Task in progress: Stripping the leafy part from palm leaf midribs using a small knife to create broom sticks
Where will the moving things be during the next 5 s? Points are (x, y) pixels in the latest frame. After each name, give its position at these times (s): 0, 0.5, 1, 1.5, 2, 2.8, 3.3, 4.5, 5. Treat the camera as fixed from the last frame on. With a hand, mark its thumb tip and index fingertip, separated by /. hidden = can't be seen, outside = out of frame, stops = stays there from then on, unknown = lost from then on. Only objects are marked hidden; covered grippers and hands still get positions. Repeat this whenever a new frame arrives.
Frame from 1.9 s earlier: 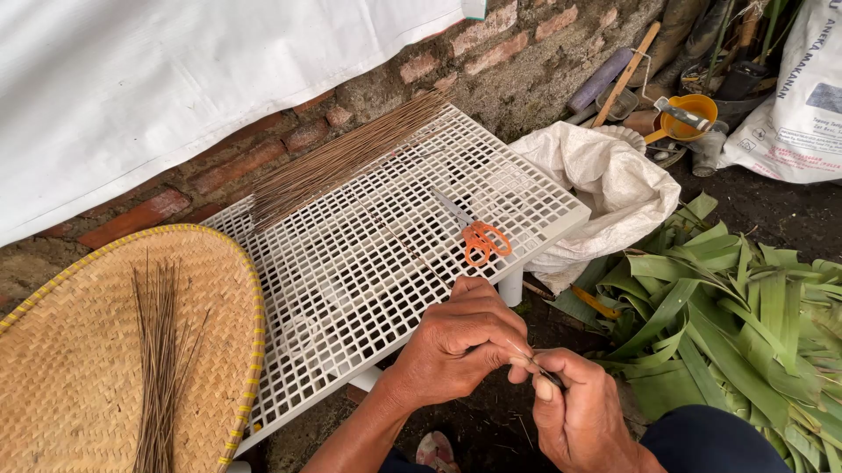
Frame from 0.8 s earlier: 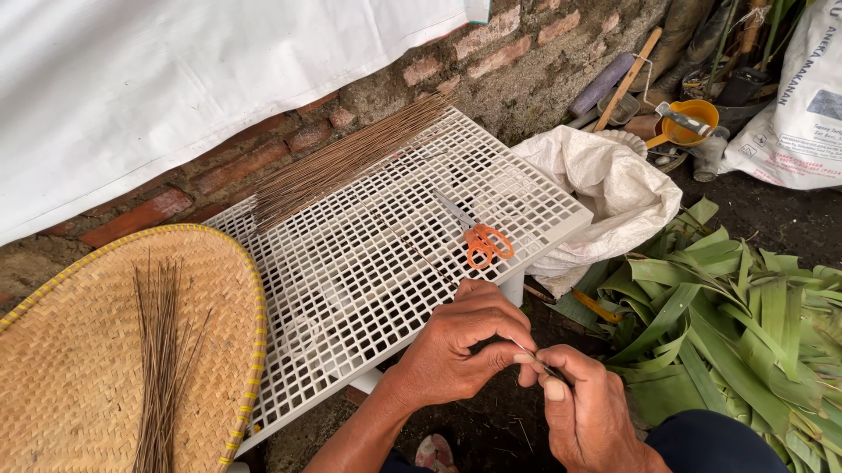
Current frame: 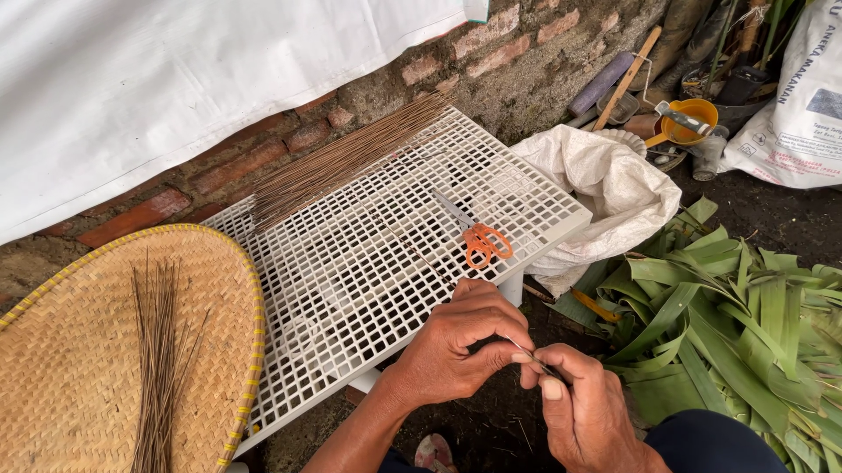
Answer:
small knife: (539, 364) (540, 363) (540, 362) (541, 364) (539, 363) (539, 379) (548, 364) (560, 309) (572, 362)
thin palm leaf midrib: (426, 261) (427, 261) (427, 261) (427, 261) (429, 262) (434, 264) (428, 258) (407, 307) (412, 290)
left hand: (530, 348)/(530, 351) (530, 348)/(530, 351) (531, 348)/(529, 353) (530, 345)/(529, 352) (525, 344)/(527, 354) (527, 354)/(533, 361) (528, 341)/(526, 350) (512, 307)/(523, 311) (516, 342)/(517, 359)
right hand: (548, 380)/(538, 354) (548, 381)/(540, 354) (544, 378)/(523, 359) (544, 379)/(523, 363) (539, 375)/(526, 383) (542, 391)/(528, 374) (554, 382)/(547, 352) (543, 307)/(540, 312) (533, 359)/(533, 364)

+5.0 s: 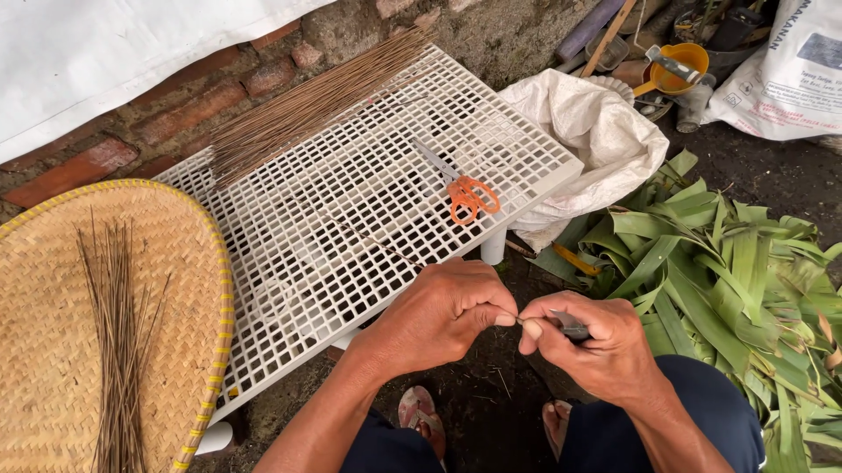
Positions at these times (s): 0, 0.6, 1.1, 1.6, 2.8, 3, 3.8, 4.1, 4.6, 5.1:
small knife: (566, 325) (560, 278) (542, 302) (532, 306) (530, 308) (530, 307) (525, 314) (521, 314) (524, 314) (512, 329)
thin palm leaf midrib: (395, 252) (394, 227) (400, 222) (397, 219) (395, 219) (394, 217) (394, 218) (393, 218) (394, 221) (397, 205)
left hand: (509, 307)/(510, 325) (497, 300)/(505, 305) (513, 306)/(516, 308) (512, 300)/(519, 311) (513, 296)/(515, 314) (514, 296)/(513, 314) (515, 301)/(509, 321) (512, 299)/(504, 321) (509, 299)/(502, 327) (511, 306)/(512, 323)
right hand: (525, 322)/(525, 328) (559, 299)/(547, 269) (552, 337)/(540, 309) (542, 339)/(544, 311) (541, 337)/(537, 312) (532, 327)/(516, 332) (529, 338)/(522, 322) (527, 333)/(525, 330) (529, 339)/(538, 313) (521, 343)/(522, 323)

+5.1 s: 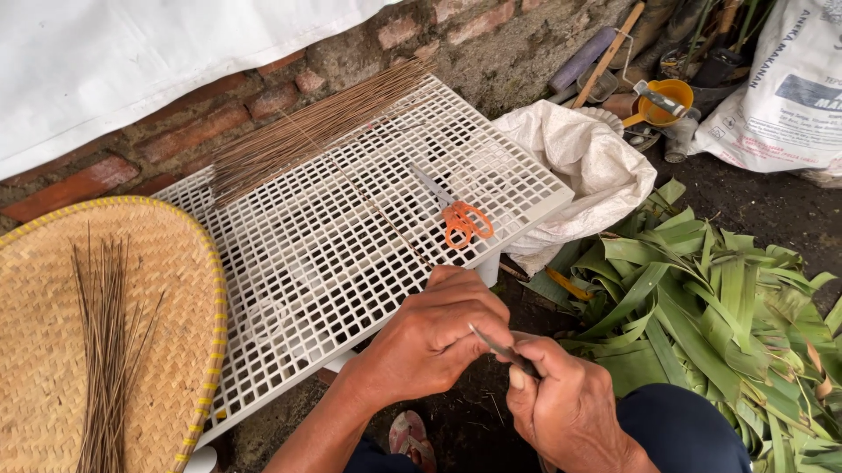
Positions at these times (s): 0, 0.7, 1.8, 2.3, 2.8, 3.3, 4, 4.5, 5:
small knife: (505, 353) (518, 336) (525, 329) (527, 328) (526, 326) (525, 327) (530, 330) (525, 343) (510, 347)
right hand: (514, 367)/(515, 347) (530, 370)/(528, 342) (534, 359)/(530, 334) (536, 361)/(533, 336) (534, 360)/(533, 337) (534, 363)/(534, 337) (537, 361)/(537, 338) (524, 353)/(518, 352) (516, 359)/(515, 342)

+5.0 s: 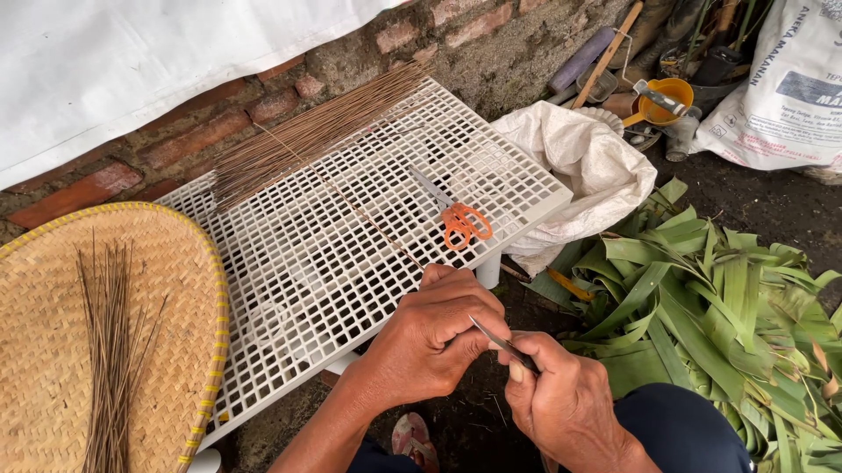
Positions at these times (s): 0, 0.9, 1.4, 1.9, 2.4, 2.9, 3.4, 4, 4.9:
small knife: (508, 348) (518, 328) (517, 332) (503, 358) (515, 334) stops

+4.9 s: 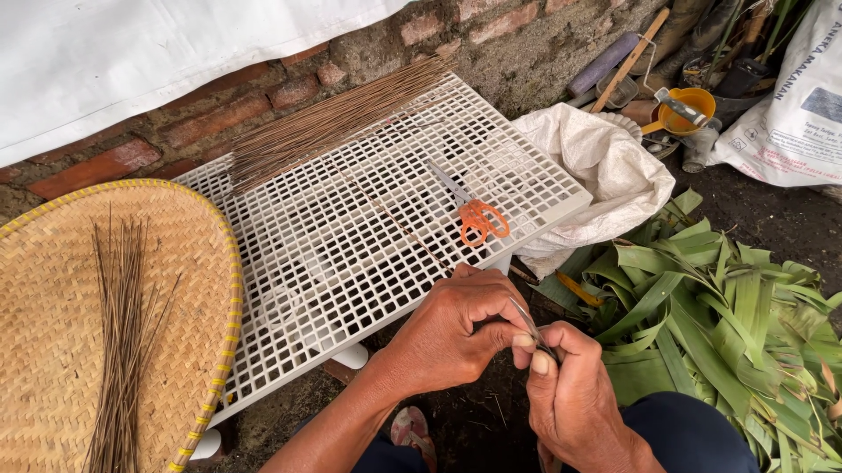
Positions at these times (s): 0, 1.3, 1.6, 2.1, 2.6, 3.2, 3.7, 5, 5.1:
small knife: (535, 335) (545, 348) (531, 370) (551, 344) (554, 340) (552, 330) (568, 328) (552, 345) (552, 350)
thin palm leaf midrib: (417, 238) (425, 244) (439, 232) (435, 231) (434, 236) (427, 234) (425, 233) (413, 236) (413, 235)
left hand: (531, 326)/(521, 349) (543, 328)/(525, 347) (521, 328)/(534, 359) (541, 317)/(539, 349) (538, 324)/(547, 332) (535, 315)/(536, 340) (548, 322)/(560, 340) (527, 323)/(538, 335) (522, 324)/(534, 334)
right hand: (538, 363)/(546, 341) (541, 353)/(537, 363) (536, 374)/(541, 369) (554, 370)/(550, 357) (555, 356)/(541, 355) (556, 366)/(556, 335) (569, 368)/(572, 337) (557, 373)/(553, 366) (561, 382)/(559, 356)

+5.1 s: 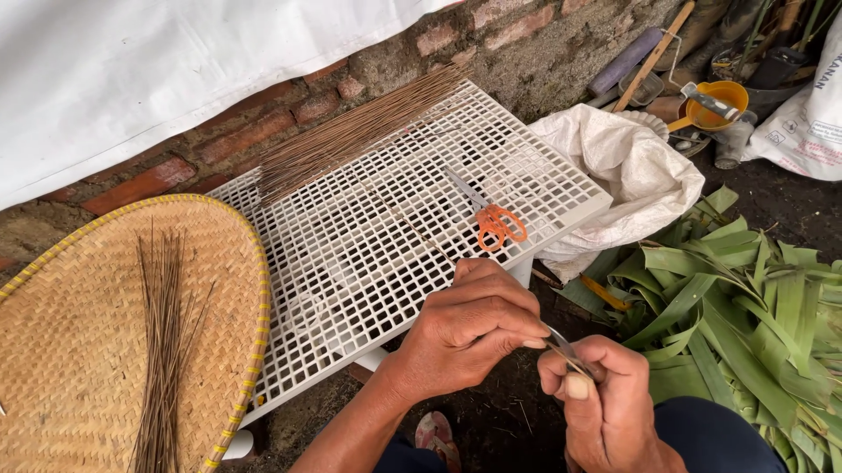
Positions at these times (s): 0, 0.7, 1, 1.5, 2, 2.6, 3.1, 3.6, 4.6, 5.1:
small knife: (568, 353) (596, 330) (573, 316) (561, 312) (579, 323) (583, 313) (557, 308) (541, 315) (543, 320) (547, 324)
thin palm leaf midrib: (424, 242) (380, 223) (316, 187) (307, 194) (400, 233) (409, 230) (418, 236) stops
left hand: (532, 327)/(546, 337) (523, 314)/(525, 326) (530, 319)/(528, 325) (532, 303)/(520, 314) (522, 322)/(524, 337) (513, 342)/(522, 361) (515, 319)/(517, 322) (528, 308)/(529, 316) stops
right hand: (577, 385)/(576, 359) (575, 362)/(586, 307) (540, 335)/(534, 336) (540, 328)/(542, 327) (538, 341)/(531, 348) (551, 326)/(542, 340) (564, 345)/(545, 321) (553, 348)/(546, 325) (552, 354)/(552, 326) (554, 356)/(555, 329)

